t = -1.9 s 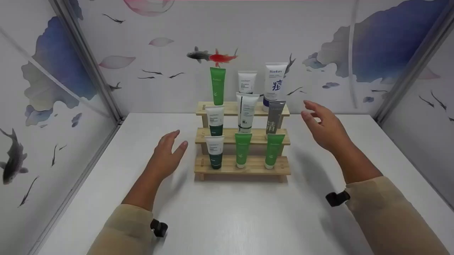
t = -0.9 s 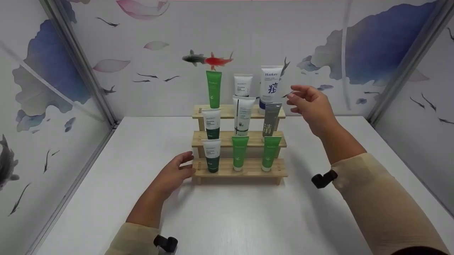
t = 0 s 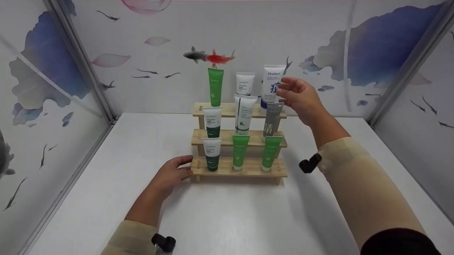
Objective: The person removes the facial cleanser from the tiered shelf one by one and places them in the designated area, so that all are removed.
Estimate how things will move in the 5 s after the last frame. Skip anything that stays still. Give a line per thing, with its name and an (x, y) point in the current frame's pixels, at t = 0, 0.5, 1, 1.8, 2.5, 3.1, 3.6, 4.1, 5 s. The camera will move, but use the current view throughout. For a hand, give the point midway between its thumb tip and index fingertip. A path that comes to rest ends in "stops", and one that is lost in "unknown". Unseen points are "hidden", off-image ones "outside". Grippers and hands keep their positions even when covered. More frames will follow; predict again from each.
white tube with blue band and lettering: (272, 86) (271, 86) (277, 85) (309, 94) (308, 116) (299, 131) (295, 138) (294, 144) (294, 143)
right hand: (280, 87) (276, 85) (283, 85) (315, 91) (314, 114) (305, 126) (301, 133) (300, 138) (307, 140)

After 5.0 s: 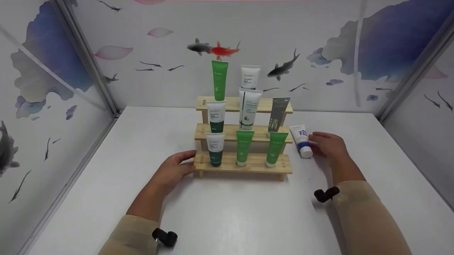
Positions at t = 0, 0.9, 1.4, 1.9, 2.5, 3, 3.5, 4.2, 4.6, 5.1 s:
white and dark green tube: (249, 82) (249, 82) (249, 82) (249, 82) (249, 82) (249, 82) (249, 82) (273, 83) (293, 84) (317, 98)
right hand: (313, 136) (314, 129) (305, 119) (303, 96) (280, 70) (262, 70) (258, 75) (282, 72) (303, 73) (328, 85)

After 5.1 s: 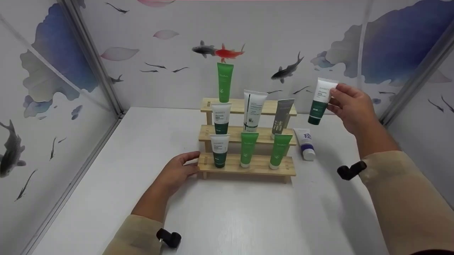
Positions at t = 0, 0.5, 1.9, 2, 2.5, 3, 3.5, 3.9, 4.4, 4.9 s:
white and dark green tube: (321, 101) (334, 119) (323, 145) stops
right hand: (332, 88) (343, 108) (331, 134) (330, 134) (329, 136) (332, 139) (334, 142) (337, 138) (329, 119) (317, 109)

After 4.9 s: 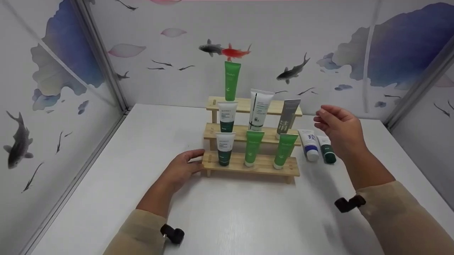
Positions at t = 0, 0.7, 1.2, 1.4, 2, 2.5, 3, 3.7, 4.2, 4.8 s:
bright green tube with white cap: (231, 81) (231, 81) (231, 81) (231, 81) (231, 81) (232, 82) (239, 79) (287, 75) (326, 90) (344, 119)
right hand: (323, 110) (311, 88) (282, 69) (268, 64) (247, 57) (240, 69) (249, 66) (301, 65) (340, 76) (355, 106)

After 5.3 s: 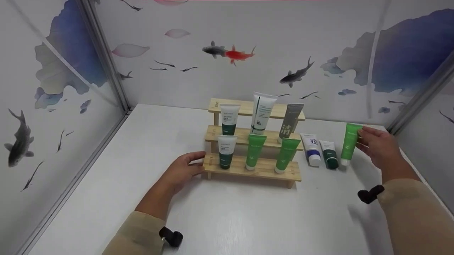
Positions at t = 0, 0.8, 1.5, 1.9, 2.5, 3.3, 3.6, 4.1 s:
bright green tube with white cap: (350, 145) (343, 151) (342, 153) (347, 154) stops
right hand: (359, 130) (354, 139) (353, 143) (355, 144) (345, 130) (312, 120) (307, 122) (296, 127)

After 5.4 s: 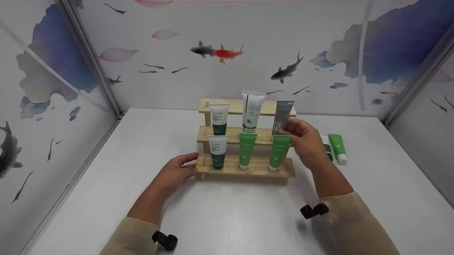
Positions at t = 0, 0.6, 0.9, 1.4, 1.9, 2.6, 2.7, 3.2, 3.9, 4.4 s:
gray tube: (282, 118) (281, 119) (285, 117) (304, 112) (324, 119) (357, 137) (358, 140) (356, 146) (351, 151) (352, 150)
right hand: (283, 127) (285, 121) (288, 120) (310, 112) (330, 118) (361, 136) (363, 138) (359, 144) (358, 148) (362, 148)

